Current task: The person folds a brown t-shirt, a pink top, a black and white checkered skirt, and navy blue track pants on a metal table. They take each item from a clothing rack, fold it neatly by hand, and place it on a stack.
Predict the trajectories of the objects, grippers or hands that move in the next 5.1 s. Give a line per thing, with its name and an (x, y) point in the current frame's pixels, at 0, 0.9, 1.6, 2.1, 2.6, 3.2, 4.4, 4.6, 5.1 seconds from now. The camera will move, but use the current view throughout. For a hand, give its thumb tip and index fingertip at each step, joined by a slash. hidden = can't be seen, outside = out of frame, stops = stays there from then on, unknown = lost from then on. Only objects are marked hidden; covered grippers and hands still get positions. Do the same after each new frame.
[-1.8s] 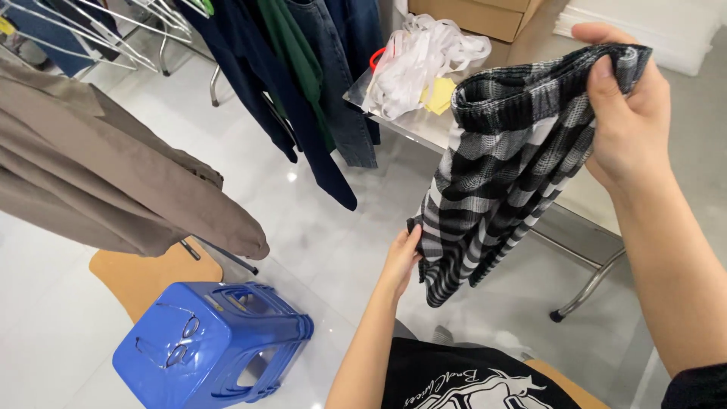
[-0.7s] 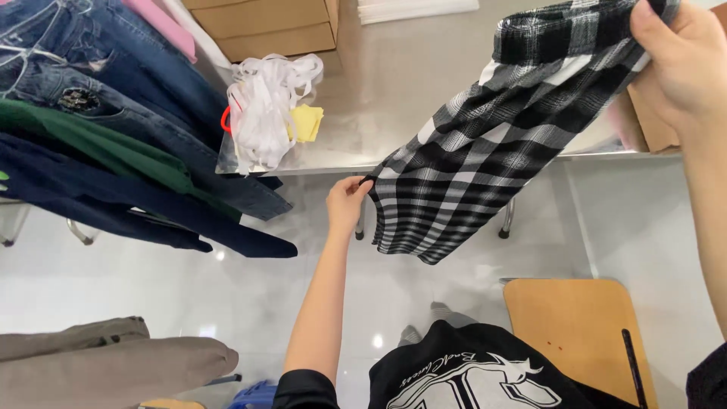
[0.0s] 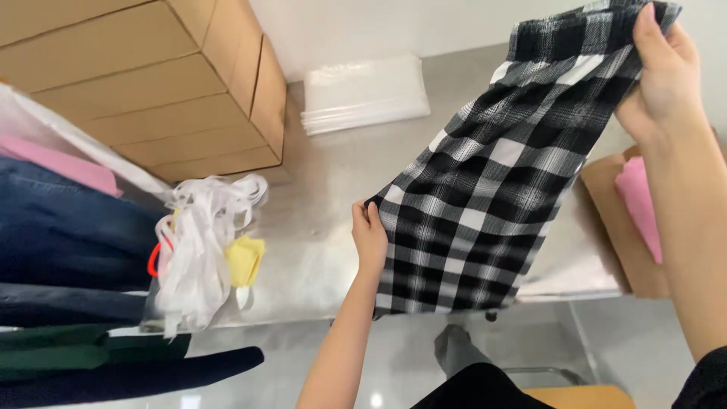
black and white checkered garment: (494, 187) (477, 170) (472, 169) (488, 164) (482, 178) (481, 185) (481, 204) (480, 208) (475, 223)
left hand: (369, 205)/(374, 205) (407, 159)/(405, 165) (416, 159)/(413, 160) (453, 163)/(445, 164) (447, 166)/(444, 159) (450, 164)/(447, 153) (442, 142)/(433, 152) (434, 159)/(432, 158) (435, 168)/(431, 154)
right hand: (638, 10)/(623, 15) (492, 84)/(496, 80) (471, 87)/(483, 82) (473, 79)/(481, 68) (483, 102)/(486, 92) (483, 126)/(483, 122) (496, 149)/(495, 137) (498, 167)/(496, 149) (503, 182)/(502, 166)

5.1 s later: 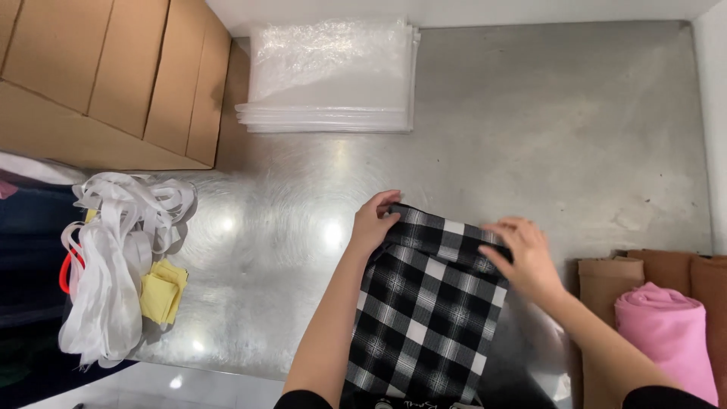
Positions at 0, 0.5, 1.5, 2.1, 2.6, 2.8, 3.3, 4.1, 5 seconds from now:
black and white checkered garment: (429, 301) (421, 310) (436, 309) (430, 321) (428, 322) (429, 329) (423, 350) (427, 337) (422, 331)
left hand: (400, 215)/(400, 191) (397, 241)/(408, 204) (406, 243)/(399, 214) (373, 245)/(397, 232) (389, 258)/(396, 218) (385, 270)/(394, 244) (384, 309)/(381, 289) (388, 283)/(397, 259) (386, 286)/(389, 259)
right hand: (480, 250)/(485, 228) (483, 267)/(493, 243) (492, 237)/(503, 206) (486, 283)/(478, 266) (458, 282)/(464, 237) (457, 284)/(459, 254) (452, 319)/(459, 283) (457, 302)/(452, 262) (442, 297)/(441, 268)

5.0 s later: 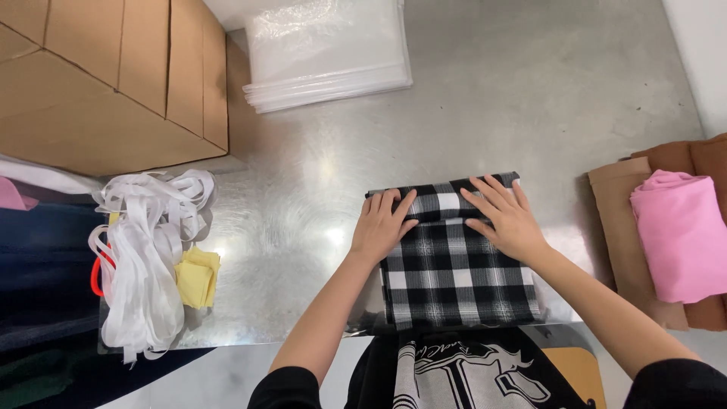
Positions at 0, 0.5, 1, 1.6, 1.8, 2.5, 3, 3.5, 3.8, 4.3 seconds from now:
black and white checkered garment: (454, 252) (443, 240) (442, 252) (438, 257) (436, 262) (427, 249) (405, 260) (266, 281) (227, 269) (189, 298)
left hand: (413, 219)/(412, 192) (399, 204)/(408, 182) (409, 235)/(410, 217) (405, 246)/(412, 231) (414, 270)/(412, 245) (397, 259)/(407, 245) (385, 290)/(372, 250) (268, 322)/(236, 307) (241, 311)/(201, 295) (183, 337)/(144, 329)
right hand: (467, 217)/(462, 191) (459, 213)/(457, 176) (457, 229)/(455, 197) (448, 259)/(458, 231) (446, 267)/(451, 231) (440, 268)/(450, 234) (420, 279)/(395, 242) (286, 270)/(269, 238) (242, 259)/(224, 229) (174, 266)/(157, 243)

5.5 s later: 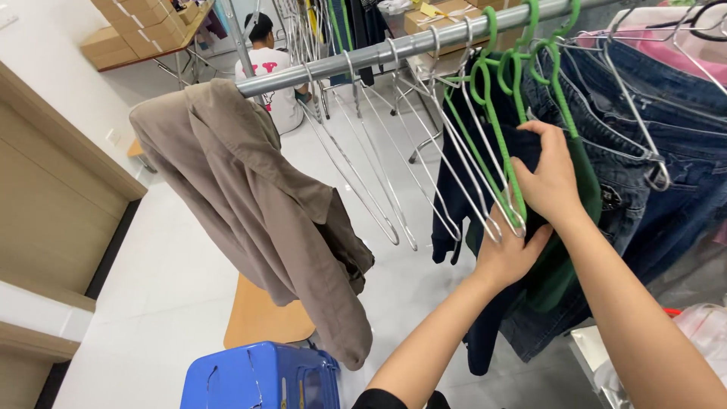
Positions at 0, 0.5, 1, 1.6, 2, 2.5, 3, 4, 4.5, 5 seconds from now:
navy track pants with white stripes: (488, 193) (473, 237) (475, 249) (457, 277) (452, 284) (464, 298) (519, 342) outside outside outside
green plastic hanger: (517, 97) (508, 100) (505, 107) (497, 122) (527, 119) (545, 128) (539, 240) stops
left hand: (548, 224)/(528, 178) (532, 196)/(494, 130) (519, 199)/(495, 183) (492, 224)/(483, 228) (474, 222)/(469, 216) (477, 227)/(459, 231) (524, 267)/(523, 267) outside/(397, 401) (331, 395)/(343, 379) (340, 383)/(347, 373)
right hand: (513, 162)/(520, 127) (500, 158)/(501, 159) (496, 160)/(494, 164) (494, 163)/(484, 162) (553, 134)/(519, 127) (598, 130)/(543, 147) (537, 279)/(546, 253) outside outside outside/(659, 397)

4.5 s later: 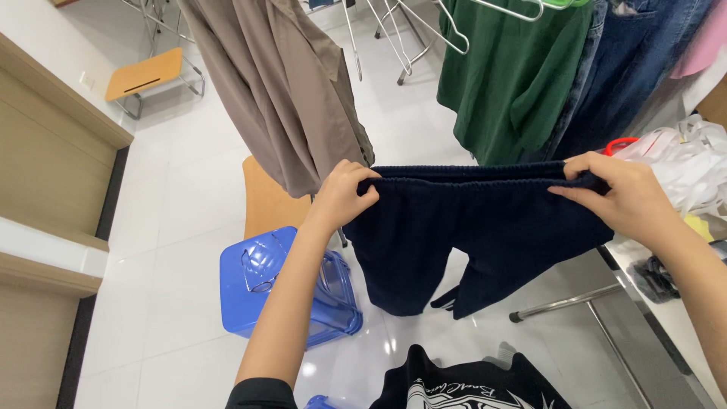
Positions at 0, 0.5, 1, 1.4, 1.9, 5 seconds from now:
navy track pants with white stripes: (466, 227) (483, 194) (494, 198) (488, 213) (496, 190) outside
left hand: (371, 189)/(379, 180) (385, 150)/(389, 143) (458, 137)/(448, 131) (514, 161)/(495, 120) (504, 193)/(513, 127) outside
right hand: (558, 194)/(567, 182) (612, 134)/(622, 114) (571, 140)/(562, 144) (522, 140)/(532, 120) (536, 139)/(555, 107) unknown

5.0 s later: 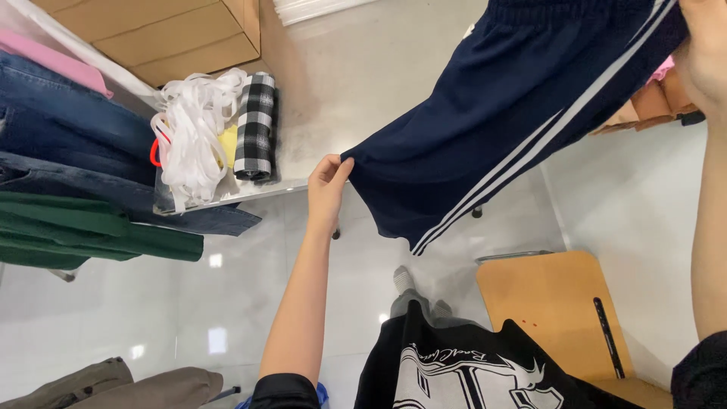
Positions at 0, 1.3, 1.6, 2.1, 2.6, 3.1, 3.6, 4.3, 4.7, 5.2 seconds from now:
navy track pants with white stripes: (500, 114) (456, 55) (453, 31) (452, 34) (455, 31) (454, 20) (464, 10) (465, 25) (462, 33) (460, 33)
left hand: (351, 160)/(351, 166) (350, 82)/(347, 84) (360, 58)/(359, 63) (386, 28)/(382, 34) (392, 12)/(388, 19) (400, 18)/(395, 18) (437, 16)/(435, 14) (438, 18)/(435, 17) (447, 13)/(434, 5) outside

